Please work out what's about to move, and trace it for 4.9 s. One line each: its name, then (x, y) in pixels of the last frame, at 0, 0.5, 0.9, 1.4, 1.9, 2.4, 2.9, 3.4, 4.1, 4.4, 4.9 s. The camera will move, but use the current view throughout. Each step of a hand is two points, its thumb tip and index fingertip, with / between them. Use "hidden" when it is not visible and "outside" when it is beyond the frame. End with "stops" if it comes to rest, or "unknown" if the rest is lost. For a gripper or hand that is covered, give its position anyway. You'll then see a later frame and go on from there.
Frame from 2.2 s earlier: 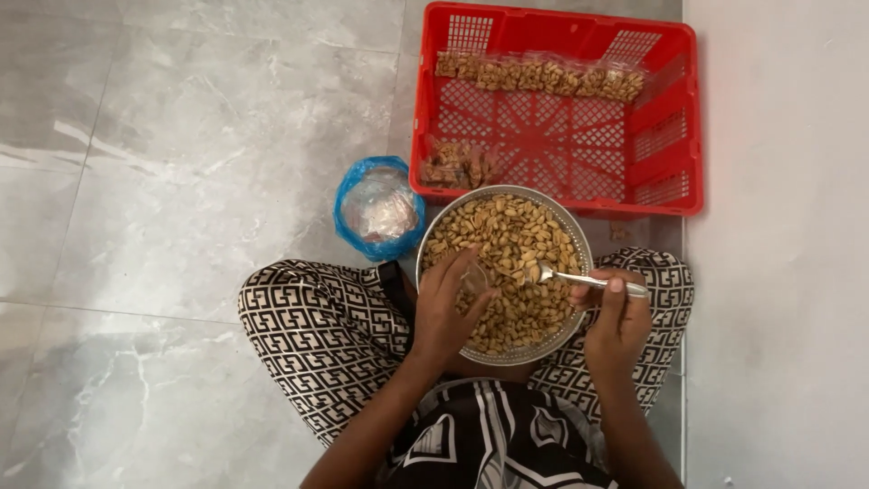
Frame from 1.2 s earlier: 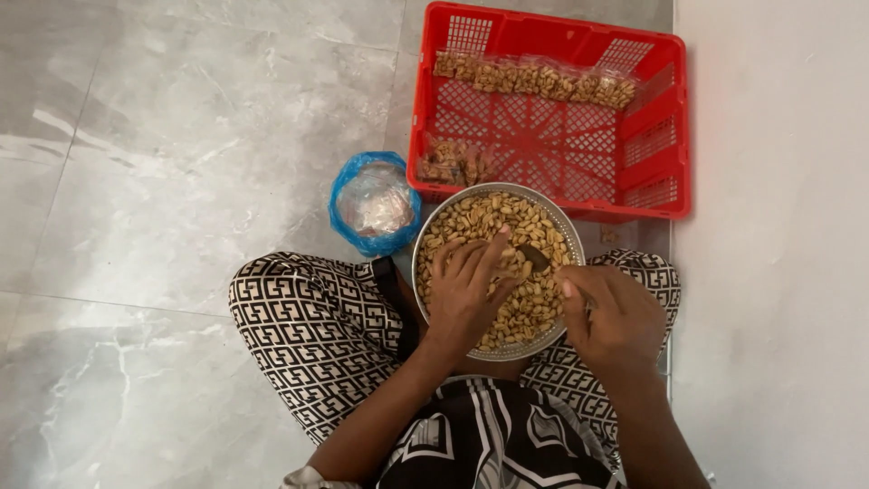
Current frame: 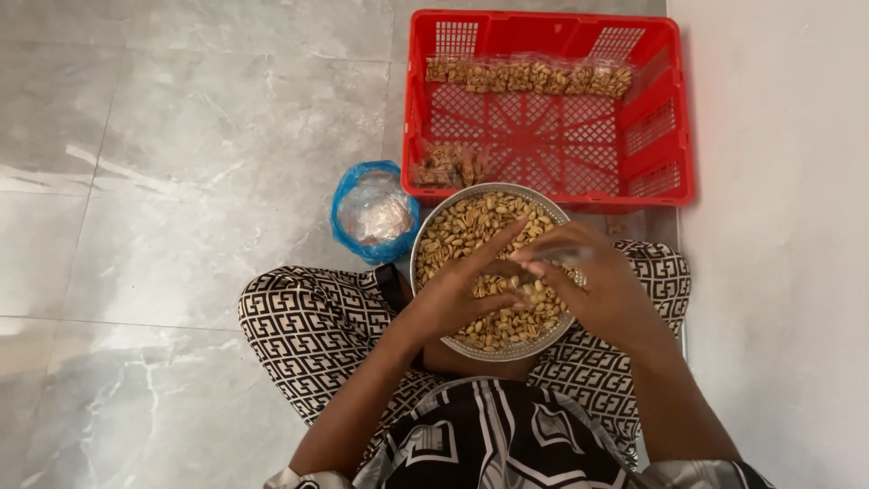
metal spoon: (554, 254) (565, 236) (572, 225) (578, 227) (582, 224) (570, 251) (540, 300) (516, 314) stops
small clear plastic bag: (524, 285) (518, 265) (521, 267) (521, 275) (520, 270) (518, 262) (465, 259) (460, 277) (465, 282) stops
left hand: (519, 300)/(520, 218) (512, 272)/(499, 196) (511, 268)/(495, 193) (519, 271)/(495, 205) (510, 258)/(517, 200) (500, 249)/(508, 199) (445, 240)/(443, 193) (481, 276)/(445, 218) (487, 277)/(458, 227) (480, 276)/(452, 229) (470, 274)/(445, 230)
right hand: (535, 261)/(522, 257) (546, 239)/(532, 237) (561, 234)/(547, 225) (559, 234)/(548, 226) (563, 234)/(552, 225) (543, 252)/(537, 244) (553, 311)/(544, 304) (551, 306)/(541, 301) (582, 246)/(588, 240) (585, 246)/(589, 244) (580, 255)/(583, 248)

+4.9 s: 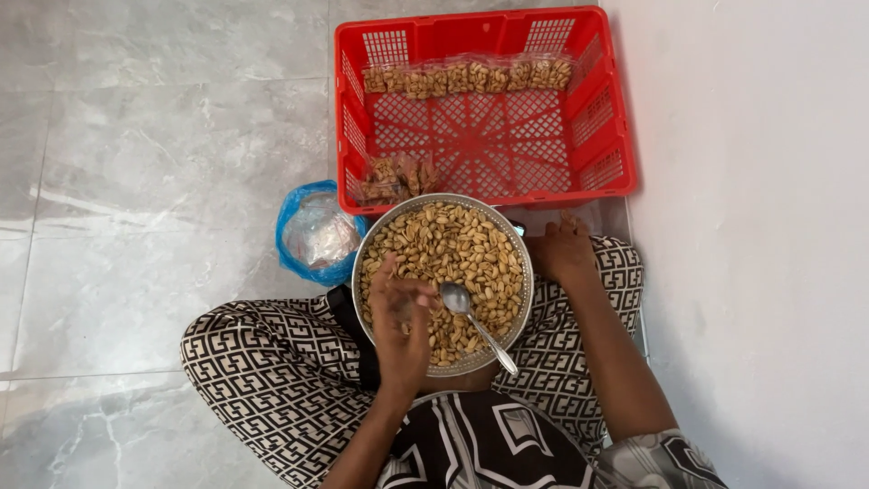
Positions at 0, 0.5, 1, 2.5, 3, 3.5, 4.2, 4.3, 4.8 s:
metal spoon: (478, 326) (478, 326) (478, 326) (478, 326) (478, 326) (478, 326) (478, 326) (467, 323) (491, 301)
small clear plastic bag: (409, 307) (364, 291) (352, 294) (417, 310) (433, 319) (434, 328) (403, 323) (405, 324) (397, 326)
left hand: (419, 295)/(386, 254) (369, 289)/(345, 240) (354, 292)/(314, 257) (433, 303)/(369, 270) (454, 316)/(388, 274) (456, 323)/(399, 277) (417, 314)/(370, 279) (420, 316)/(373, 281) (413, 316)/(369, 286)
right hand: (538, 257)/(542, 249) (529, 255)/(536, 247) (534, 253)/(539, 247) (537, 242)/(538, 241) (522, 222)/(536, 221) (524, 228)/(533, 227) (490, 340)/(489, 326) (479, 338)/(478, 321) (504, 293)/(503, 285)

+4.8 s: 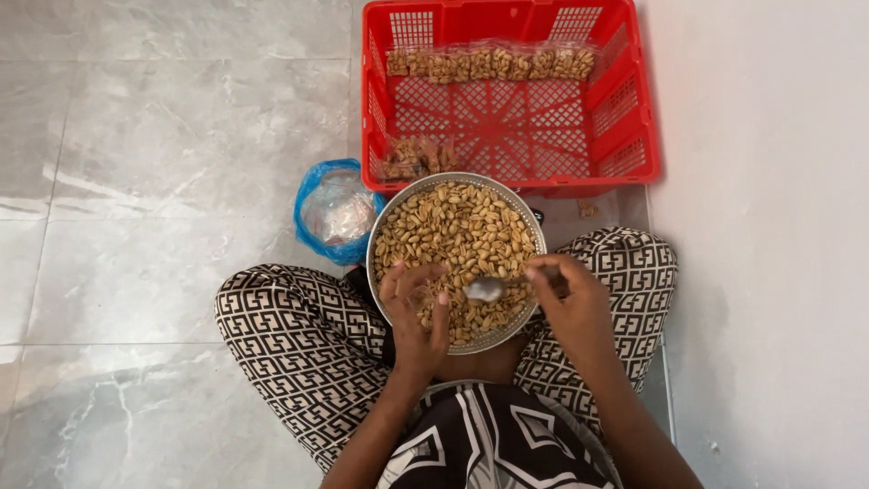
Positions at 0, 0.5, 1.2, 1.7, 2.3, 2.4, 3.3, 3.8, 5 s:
metal spoon: (516, 281) (490, 287) (560, 257) (526, 254) (533, 221) (523, 229) (477, 250) (525, 231) (561, 170)
small clear plastic bag: (426, 297) (430, 295) (439, 273) (452, 262) (437, 241) (425, 240) (419, 231) (423, 242) (450, 259)
left hand: (442, 289)/(401, 256) (445, 290)/(406, 259) (454, 267)/(413, 218) (472, 259)/(427, 198) (448, 234)/(408, 174) (429, 225)/(392, 171) (415, 221)/(387, 175) (446, 239)/(410, 179) (447, 249)/(417, 179)
right hand: (531, 272)/(530, 264) (503, 286)/(494, 276) (609, 263)/(578, 256) (574, 267)/(545, 257) (588, 242)/(566, 229) (572, 232)/(552, 224) (507, 247)/(490, 246) (572, 231)/(550, 231) (571, 226)/(577, 194)

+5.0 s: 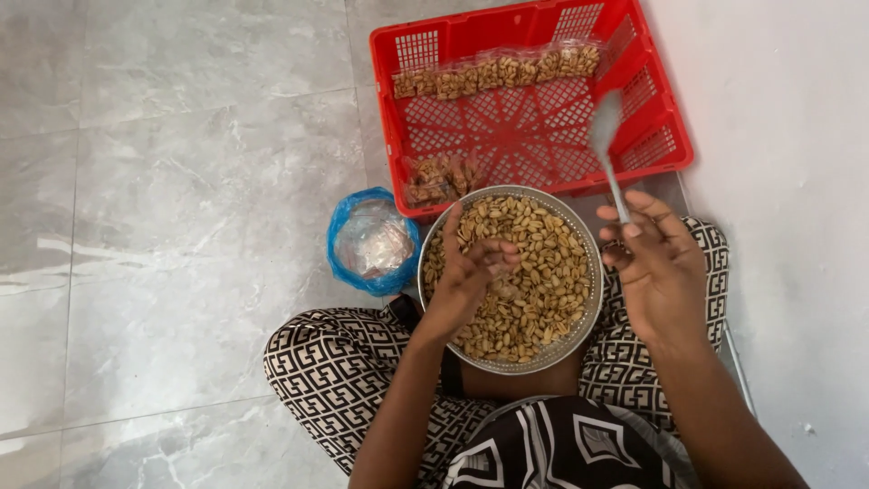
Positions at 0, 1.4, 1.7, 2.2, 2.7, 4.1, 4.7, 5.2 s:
metal spoon: (611, 174) (573, 211) (572, 211) (568, 216) (565, 218) (551, 220) (544, 220) (542, 220)
small clear plastic bag: (500, 276) (524, 254) (522, 253) (521, 255) (522, 257) (510, 257) (510, 261) (503, 264)
left hand: (496, 267)/(454, 199) (532, 274)/(525, 255) (524, 265)/(520, 249) (524, 264)/(510, 218) (523, 270)/(518, 223) (493, 241)/(498, 244) (488, 245)/(500, 248) (533, 269)/(508, 237)
right hand: (631, 230)/(630, 196) (549, 242)/(544, 243) (546, 242)/(543, 244) (544, 244)/(542, 247) (542, 244)/(537, 245) (523, 247)/(520, 247) (525, 245)/(526, 243) (543, 241)/(535, 239)

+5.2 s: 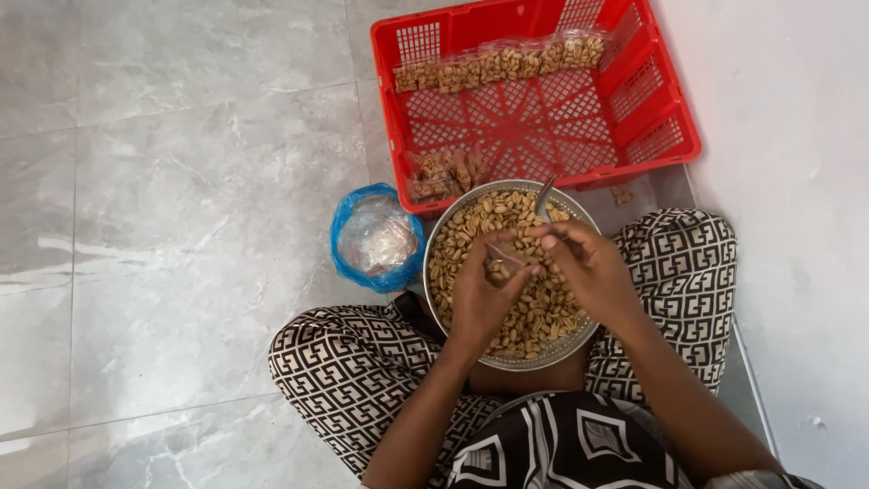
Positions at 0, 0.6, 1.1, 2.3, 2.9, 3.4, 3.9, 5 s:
metal spoon: (545, 217) (539, 246) (544, 276) (546, 255) (557, 255) (534, 245) (545, 242) (551, 247)
small clear plastic bag: (505, 262) (471, 255) (471, 254) (469, 252) (479, 256) (490, 257) (468, 251) (496, 259)
left hand: (536, 267)/(510, 235) (497, 243)/(482, 223) (496, 242)/(486, 217) (492, 243)/(480, 221) (499, 254)/(489, 225) (507, 259)/(497, 239) (488, 247)/(481, 229) (518, 262)/(506, 246)
right hand: (546, 239)/(538, 236) (554, 261)/(545, 243) (557, 281)/(551, 277) (565, 272)/(551, 256) (580, 268)/(564, 254) (564, 263)/(540, 243) (563, 266)/(549, 243) (575, 264)/(554, 246)

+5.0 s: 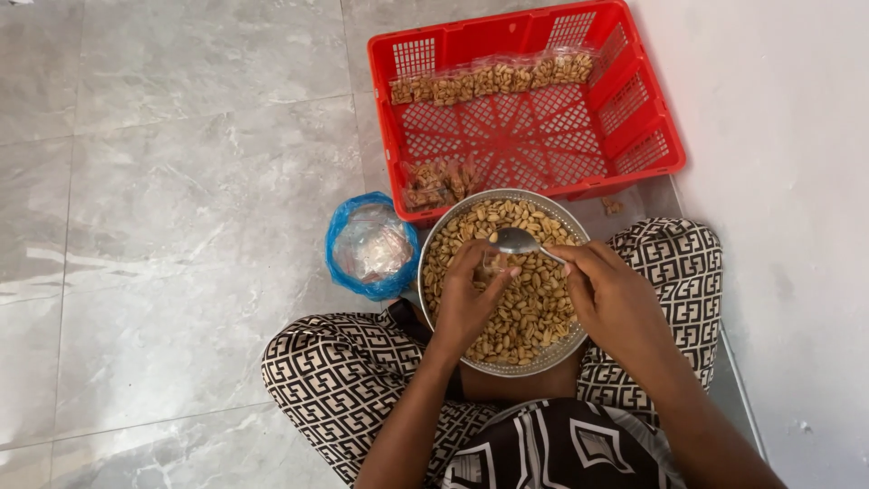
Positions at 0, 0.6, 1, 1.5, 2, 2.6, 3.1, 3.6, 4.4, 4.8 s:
metal spoon: (549, 253) (574, 239) (577, 243) (565, 273) (544, 294) (560, 287) stops
small clear plastic bag: (494, 265) (502, 255) (502, 253) (495, 256) (495, 250) (528, 257) (555, 259) (550, 270) (540, 280) (537, 266)
left hand: (516, 268)/(504, 252) (516, 264)/(510, 236) (502, 259)/(500, 244) (506, 267)/(495, 237) (506, 256)/(503, 239) (530, 270)/(519, 248) (548, 284)/(535, 261) (552, 283)/(541, 262) (521, 269)/(525, 268) (528, 247)/(534, 247)
right hand: (573, 269)/(552, 252) (601, 257)/(585, 241) (601, 259)/(587, 244) (589, 282)/(575, 272) (570, 298)/(556, 288) (557, 277)/(550, 260) (557, 262)/(567, 287) (554, 291)/(549, 273) (552, 265)/(547, 265) (542, 250)/(540, 254)

